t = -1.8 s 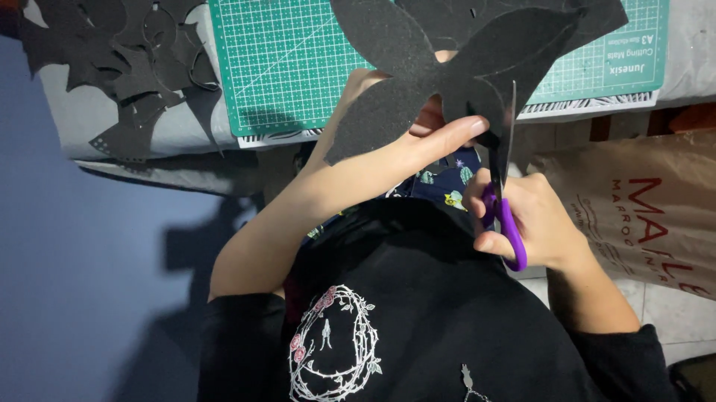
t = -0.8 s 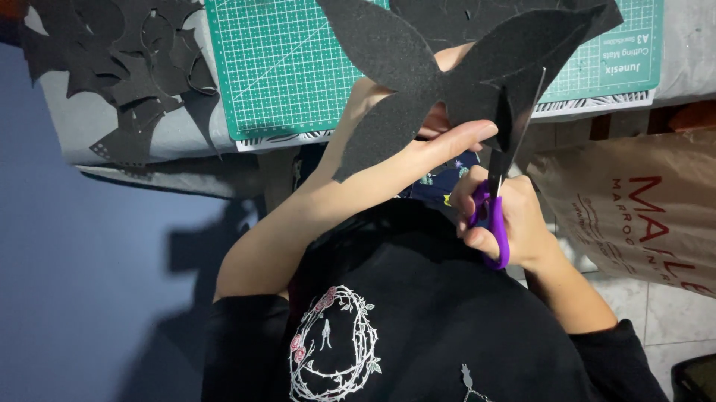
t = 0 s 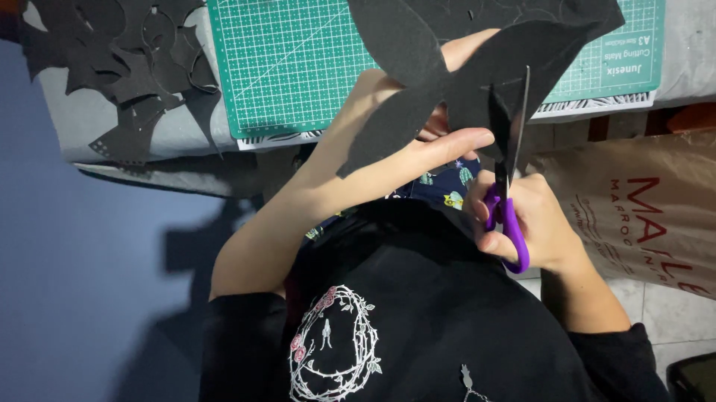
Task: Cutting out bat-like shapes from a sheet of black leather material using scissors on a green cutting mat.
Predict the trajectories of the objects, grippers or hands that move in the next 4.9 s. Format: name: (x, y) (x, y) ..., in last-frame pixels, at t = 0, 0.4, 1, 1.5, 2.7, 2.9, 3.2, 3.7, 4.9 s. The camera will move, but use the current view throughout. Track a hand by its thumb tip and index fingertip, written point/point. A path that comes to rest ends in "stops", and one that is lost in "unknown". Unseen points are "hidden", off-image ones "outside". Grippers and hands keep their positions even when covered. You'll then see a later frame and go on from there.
purple-handled scissors: (503, 190) (505, 185) (506, 182) (511, 185) (505, 177) (505, 177) (503, 176) (528, 210) (561, 137)
black flower-shaped leather cutout: (452, 87) (454, 95) (466, 98) (467, 99) (477, 98) (477, 98) (472, 100) (437, 79) (450, 124)
left hand: (489, 143)/(504, 36) (485, 152)/(504, 29) (486, 142)/(509, 22) (485, 141)/(507, 25) (482, 138)/(506, 17) (483, 136)/(508, 14) (481, 139)/(513, 21) (450, 123)/(469, 50) (458, 118)/(462, 144)
right hand: (473, 245)/(486, 224) (480, 246)/(491, 224) (482, 245)/(487, 218) (483, 250)/(504, 227) (487, 244)/(496, 211) (483, 241)/(498, 212) (481, 242)/(511, 219) (518, 275)/(533, 241) (483, 156)/(493, 142)

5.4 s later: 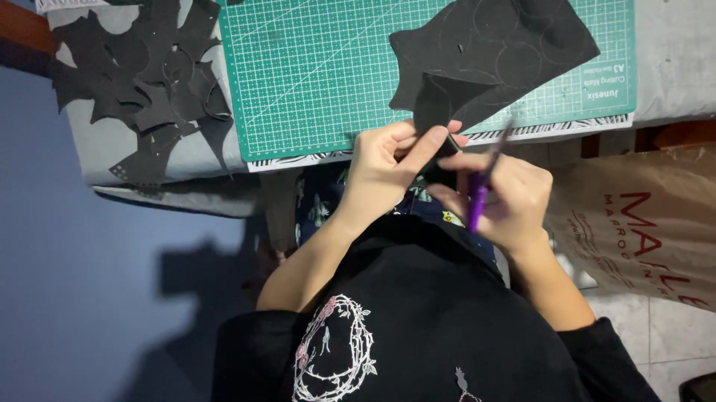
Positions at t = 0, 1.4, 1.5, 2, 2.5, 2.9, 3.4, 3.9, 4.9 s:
purple-handled scissors: (484, 176) (499, 145) (500, 145) (495, 161) (487, 175) (487, 177) (489, 183) (487, 178) (495, 184)
black flower-shaped leather cutout: (439, 140) (469, 170) (469, 170) (468, 172) (461, 176) (456, 178) (451, 184) (446, 190) (442, 193)
left hand: (441, 131)/(453, 128) (473, 153)/(460, 153) (473, 152)/(459, 153) (471, 149)/(450, 156) (468, 152)/(448, 158) (468, 145)/(449, 161) (467, 149)/(455, 162) (467, 148)/(451, 166) (473, 148)/(466, 164)
right hand: (438, 178)/(449, 169) (437, 222)/(451, 214) (438, 223)/(451, 212) (447, 226)/(450, 218) (453, 225)/(468, 212) (453, 223)/(469, 207) (459, 237)/(471, 220) (464, 240)/(467, 215) (469, 241)/(477, 219)

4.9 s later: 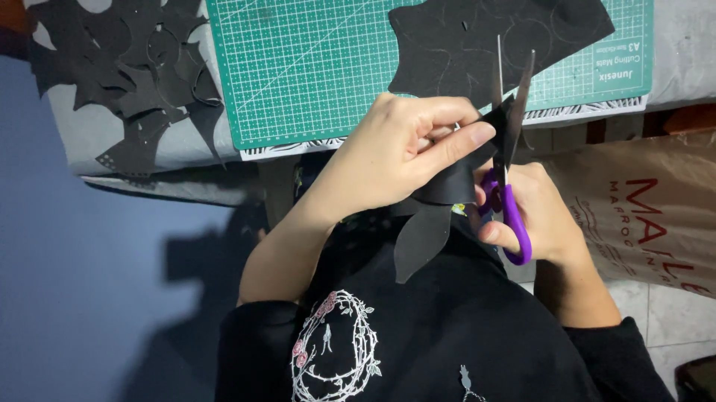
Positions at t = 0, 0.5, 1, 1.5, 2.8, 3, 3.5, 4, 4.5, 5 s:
purple-handled scissors: (503, 173) (506, 173) (500, 177) (504, 191) (488, 227) (493, 224) (544, 204) (624, 172) (561, 63) (551, 61)
black flower-shaped leather cutout: (450, 184) (453, 188) (456, 190) (437, 201) (386, 231) (364, 227) (326, 116) (295, 34) outside outside
black leather sheet with traced outlines: (492, 33) (492, 33) (492, 33) (492, 33) (492, 33) (492, 33) (492, 33) (492, 33) (547, 14) (532, 27)
left hand: (485, 136)/(476, 153) (491, 141)/(475, 161) (490, 143)/(470, 163) (475, 151)/(456, 171) (426, 209)/(406, 218) (394, 202)/(384, 206) (351, 66)/(345, 75) unknown
right hand: (475, 235)/(483, 210) (479, 238)/(485, 214) (467, 228)/(476, 216) (479, 248)/(486, 232) (493, 276)/(520, 265) (501, 271)/(527, 264) (532, 256)/(531, 246) (585, 212)/(577, 207) (520, 90)/(555, 93) (516, 85)/(542, 53)

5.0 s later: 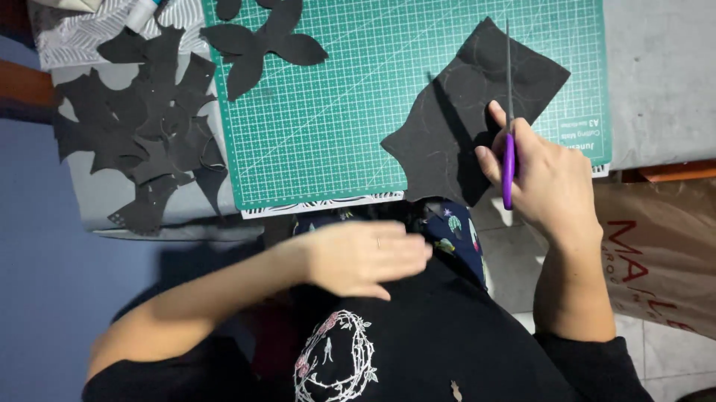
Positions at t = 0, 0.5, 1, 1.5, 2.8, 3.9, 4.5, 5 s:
purple-handled scissors: (510, 128) (552, 149) (561, 181) (545, 198) (455, 251) stops
black leather sheet with traced outlines: (474, 117) (477, 141) (458, 161) (434, 151) (429, 158) (440, 161) stops
left hand: (386, 289)/(420, 247) (450, 205)/(457, 233) (413, 216)/(397, 239) (449, 190)/(447, 200) (438, 215)/(428, 202) (434, 216)/(424, 195) (433, 220)/(426, 200) (431, 222)/(425, 203)
right hand: (483, 147)/(504, 122) (512, 172)/(525, 171) (504, 188)/(527, 195) (481, 207)/(500, 211) (441, 297)/(456, 283) (442, 294)/(440, 282) (443, 291)/(432, 280) (445, 290)/(436, 284)

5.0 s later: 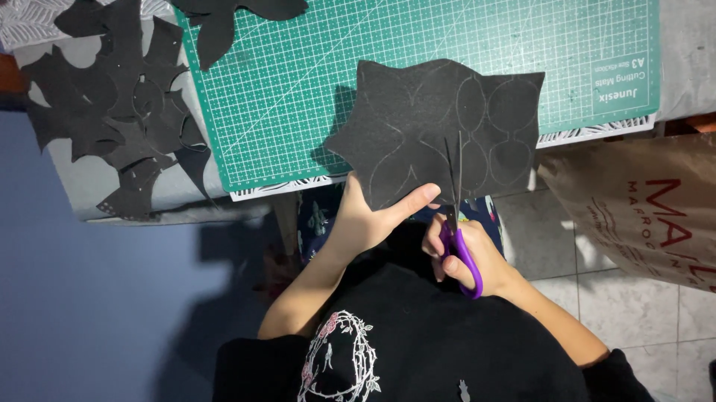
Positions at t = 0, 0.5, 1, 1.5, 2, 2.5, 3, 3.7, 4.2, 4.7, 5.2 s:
black leather sheet with traced outlines: (442, 132) (444, 137) (446, 137) (445, 143) (442, 142) (441, 143) (437, 144) (433, 147) stops
left hand: (431, 195)/(424, 172) (437, 201)/(420, 169) (442, 181)/(389, 168) (422, 196)/(413, 177) (447, 198)/(393, 186) (430, 207)/(408, 179) (427, 211)/(412, 174) (425, 217)/(412, 161) (422, 217)/(410, 163) (417, 200)/(399, 225) (415, 203)/(399, 232)
right hand: (447, 267)/(439, 256) (453, 266)/(449, 259) (453, 270)/(450, 262) (467, 259)/(456, 263) (463, 259)/(457, 260) (461, 267)/(468, 263) (464, 268)/(465, 260) (465, 267)/(470, 253) (461, 267)/(479, 253) (460, 262)/(468, 247) (437, 265)/(453, 251)

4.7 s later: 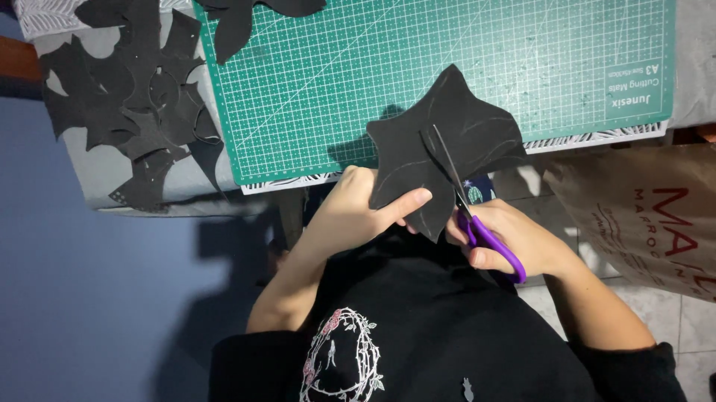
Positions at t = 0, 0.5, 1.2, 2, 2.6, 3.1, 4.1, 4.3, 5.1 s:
purple-handled scissors: (467, 210) (460, 214) (454, 214) (471, 168) (472, 153) (471, 159) (459, 179) stops
black leather sheet with traced outlines: (445, 145) (441, 144) (436, 145) (463, 136) (461, 133) (475, 135) (468, 147) (464, 146) (468, 151)
left hand: (426, 198)/(408, 223) (425, 201)/(408, 230) (396, 204)/(397, 169) (436, 168)/(441, 145) (444, 195)/(452, 198) (435, 120)/(455, 76) (434, 187)/(427, 109) (439, 195)/(425, 118) (426, 172)/(414, 199)
right hand: (468, 262)/(476, 247) (445, 264)/(460, 251) (432, 254)/(455, 248) (427, 231)/(441, 236) (446, 226)/(454, 252) (463, 236)/(471, 250) (442, 247)/(444, 260) (432, 253)/(435, 266) (427, 253)/(425, 267)

